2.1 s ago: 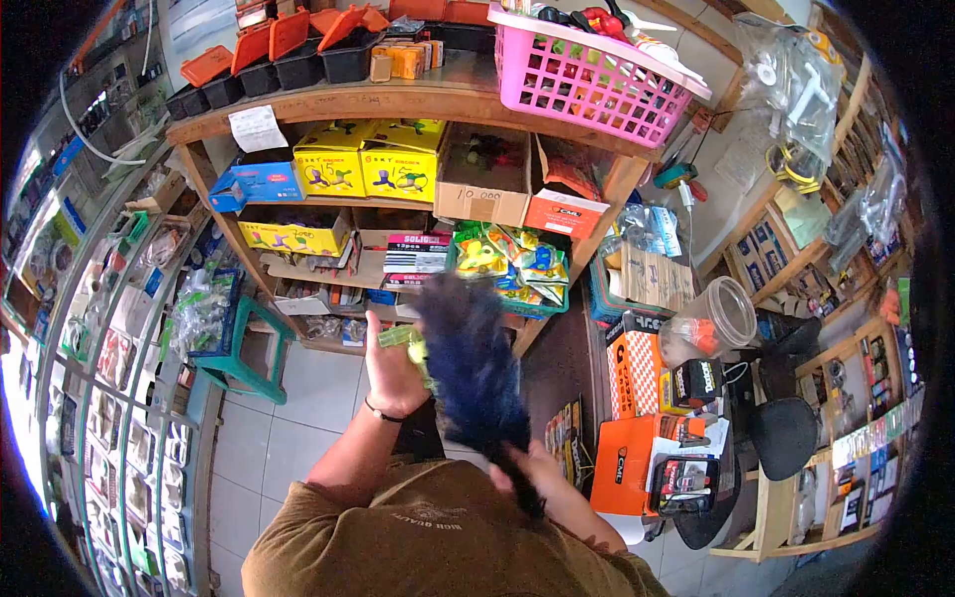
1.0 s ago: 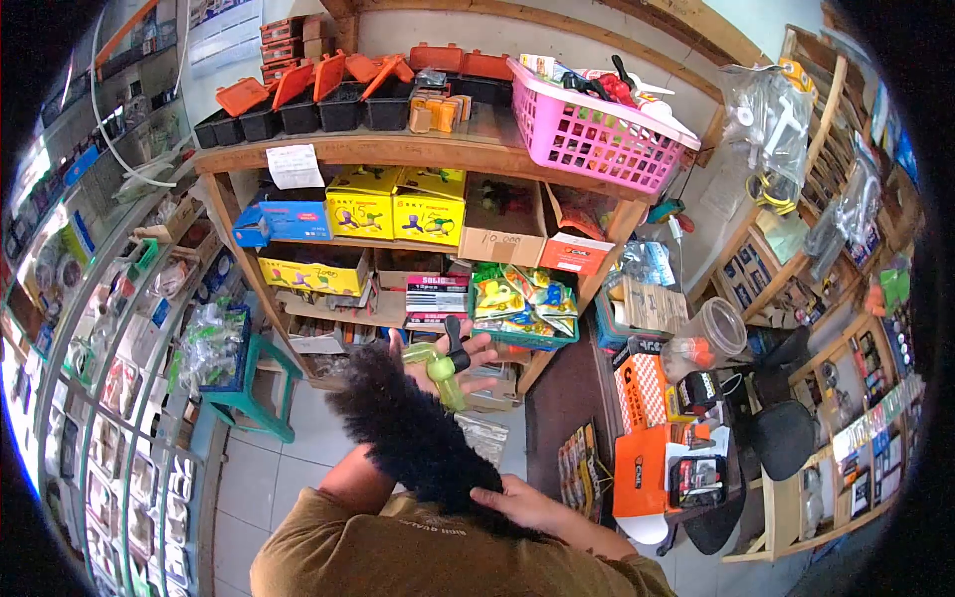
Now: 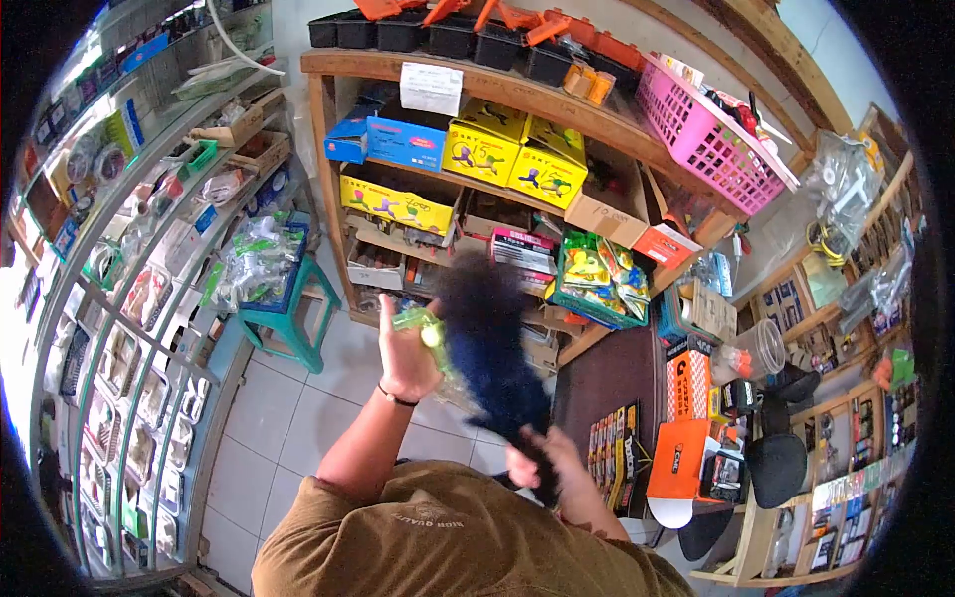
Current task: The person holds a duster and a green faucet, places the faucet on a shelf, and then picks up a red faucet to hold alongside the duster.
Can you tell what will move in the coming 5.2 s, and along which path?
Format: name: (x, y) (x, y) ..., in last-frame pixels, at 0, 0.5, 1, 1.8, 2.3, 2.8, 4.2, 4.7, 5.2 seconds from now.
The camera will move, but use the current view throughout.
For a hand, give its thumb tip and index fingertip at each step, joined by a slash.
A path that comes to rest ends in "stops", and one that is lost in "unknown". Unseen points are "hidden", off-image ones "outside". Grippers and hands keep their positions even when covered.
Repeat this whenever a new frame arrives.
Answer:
dark blue feather duster with pink handle: (494, 363) (470, 392) (485, 371) (515, 374) (449, 408) (521, 368) (516, 139) (514, 147) (514, 147)
green plastic faucet: (428, 334) (478, 322) (426, 328) (448, 359) (464, 358) (486, 337) (441, 245) (614, 203) (629, 183)
left hand: (385, 290)/(456, 283) (429, 281)/(508, 278) (404, 296)/(484, 288) (402, 314)/(480, 308) (419, 317)/(491, 310) (462, 305)/(518, 296) (452, 263)/(440, 213) (602, 216)/(621, 175) (610, 196)/(624, 169)
right hand: (527, 431)/(518, 451) (512, 448)/(509, 463) (513, 448)/(504, 462) (546, 445)/(533, 457) (501, 472)/(493, 483) (551, 428)/(548, 448) (522, 138)/(530, 124) (619, 220)/(623, 195) (636, 195)/(640, 184)

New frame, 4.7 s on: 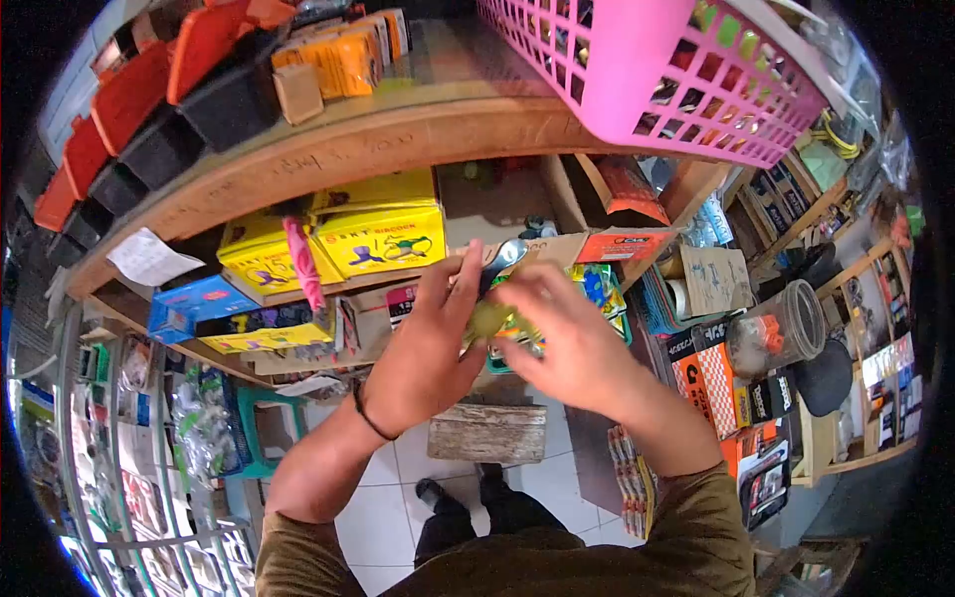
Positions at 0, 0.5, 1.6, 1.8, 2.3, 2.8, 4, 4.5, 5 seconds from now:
green plastic faucet: (486, 318) (525, 188) (477, 179) (472, 178) (471, 169) hidden hidden hidden hidden
left hand: (475, 344)/(479, 243) (490, 253)/(492, 195) (504, 256)/(489, 250) (499, 236)/(488, 233) (495, 227)/(486, 229) (498, 243)/(489, 235) unknown
right hand: (510, 345)/(499, 290) (544, 205)/(545, 178) (491, 176)/(487, 165) (491, 179)/(487, 169) (492, 177)/(486, 174) (521, 228)/(529, 211) outside unknown

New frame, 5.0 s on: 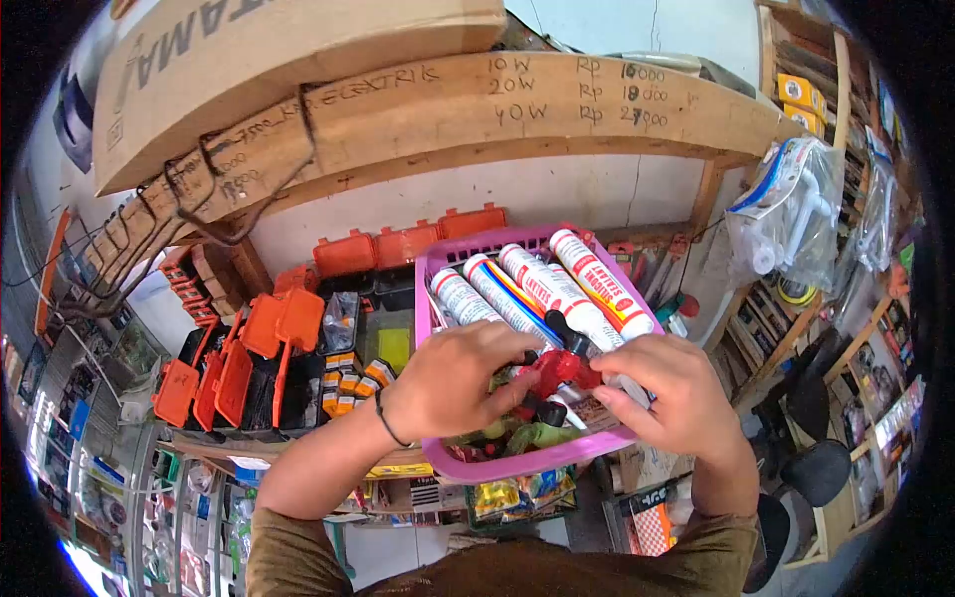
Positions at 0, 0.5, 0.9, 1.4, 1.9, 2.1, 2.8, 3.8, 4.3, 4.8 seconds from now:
dark blue feather duster with pink handle: (349, 470) (349, 470) (349, 470) (349, 470) (349, 470) (349, 470) (385, 554) outside stops
red plastic faucet with black handle: (564, 370) (559, 343) (534, 429) (444, 577) outside outside outside outside outside outside
left hand: (530, 382)/(532, 350) (550, 347)/(540, 334) (529, 434)/(521, 410) outside/(441, 546) outside outside outside outside outside outside
right hand: (607, 397)/(611, 367) (598, 388)/(601, 354) (567, 464)/(580, 422) outside/(452, 584) (399, 554)/(398, 564) (383, 508)/(380, 511) outside outside stops

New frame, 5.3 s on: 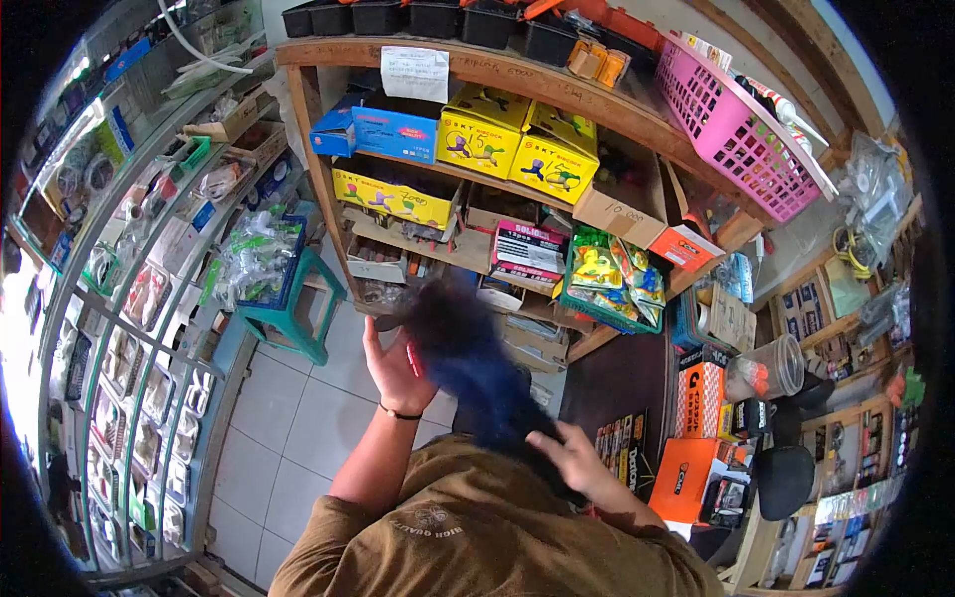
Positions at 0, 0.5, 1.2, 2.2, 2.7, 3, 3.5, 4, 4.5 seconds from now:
dark blue feather duster with pink handle: (480, 381) (469, 386) (468, 386) (497, 376) (457, 415) (465, 405) (499, 359) (488, 375) (487, 380)
red plastic faucet with black handle: (416, 358) (410, 361) (408, 365) (428, 345) (450, 333) (465, 327) (425, 336) (430, 362) hidden
left hand: (364, 319)/(426, 293) (354, 324)/(416, 292) (354, 326)/(416, 292) (366, 328)/(426, 300) (373, 321)/(435, 291) (385, 315)/(442, 284) (353, 315)/(428, 283) (378, 319)/(436, 283) (432, 321)/(450, 281)
right hand: (529, 439)/(518, 432) (525, 447)/(520, 434) (516, 459)/(509, 446) (548, 443)/(534, 433) (528, 464)/(513, 457) (531, 456)/(518, 448) (528, 422)/(511, 425) (528, 431)/(520, 442) (543, 431)/(545, 445)

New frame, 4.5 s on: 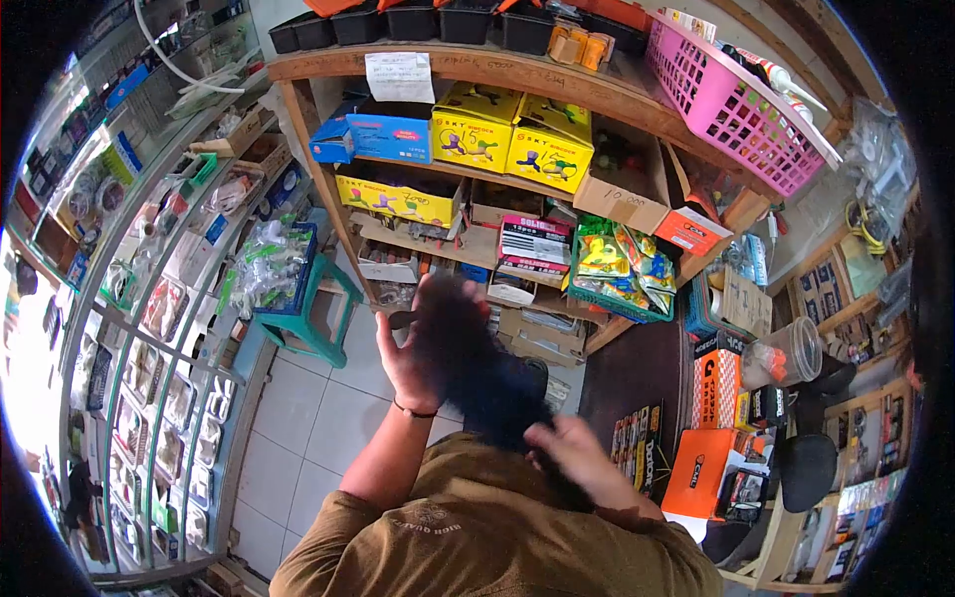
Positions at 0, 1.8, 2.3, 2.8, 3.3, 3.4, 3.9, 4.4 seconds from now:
dark blue feather duster with pink handle: (480, 373) (510, 395) (496, 406) (527, 361) (514, 362) (477, 391) (531, 348) (523, 354)
red plastic faucet with black handle: hidden (527, 318) (527, 328) (473, 327) (470, 337) (499, 309) (477, 314) (472, 323)
left hand: (416, 315)/(438, 276) (458, 292)/(523, 274) (462, 297)/(533, 282) (414, 292)/(487, 268) (429, 287)/(494, 271) (436, 282)/(503, 265) (416, 284)/(479, 258) (430, 285)/(488, 264)
right hand: (538, 424)/(541, 438) (555, 433)/(552, 455) (540, 455)/(541, 471) (548, 425)/(543, 446) (547, 415)/(534, 430) (520, 436)/(525, 452) (549, 408)/(544, 422) (549, 412)/(542, 430)

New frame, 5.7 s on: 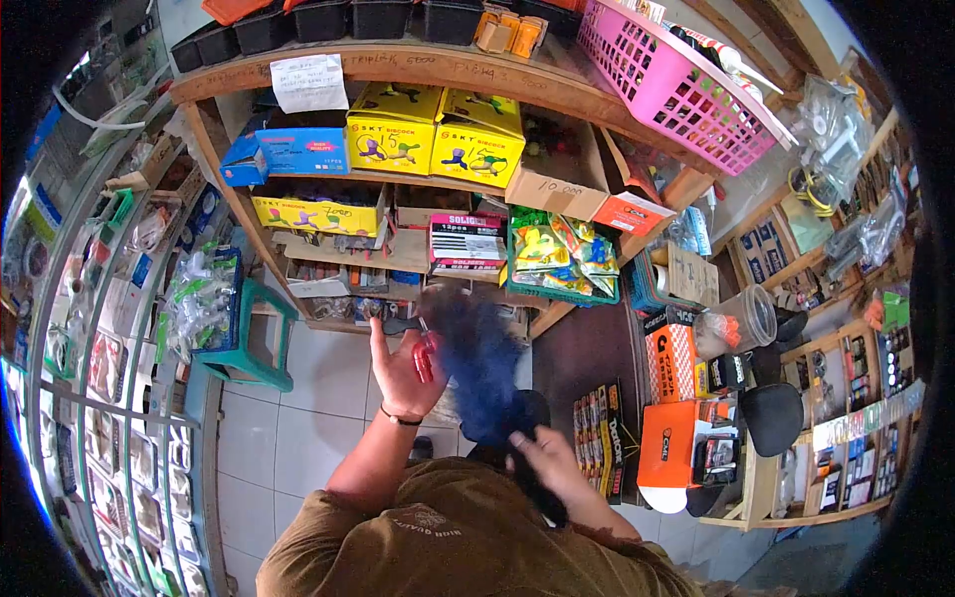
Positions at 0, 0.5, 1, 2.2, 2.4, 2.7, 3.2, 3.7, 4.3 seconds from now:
dark blue feather duster with pink handle: (485, 381) (465, 392) (464, 394) (491, 371) (452, 396) (543, 358) (445, 407) (429, 430) (491, 368)
red plastic faucet with black handle: (427, 349) (471, 328) (472, 328) (426, 344) (457, 331) (422, 339) (448, 336) (437, 347) (422, 352)
left hand: (368, 321)/(429, 291) (383, 315)/(447, 290) (386, 316)/(452, 289) (361, 321)/(414, 292) (369, 322)/(433, 295) (356, 321)/(420, 291) (372, 320)/(436, 294) (363, 327)/(432, 299) (355, 330)/(412, 300)
right hand: (509, 434)/(503, 446) (514, 440)/(504, 453) (510, 449)/(503, 461) (525, 425)/(509, 434) (504, 442)/(506, 458) (567, 418)/(557, 425) (494, 464)/(483, 468) (486, 472)/(486, 482) (527, 428)/(510, 438)

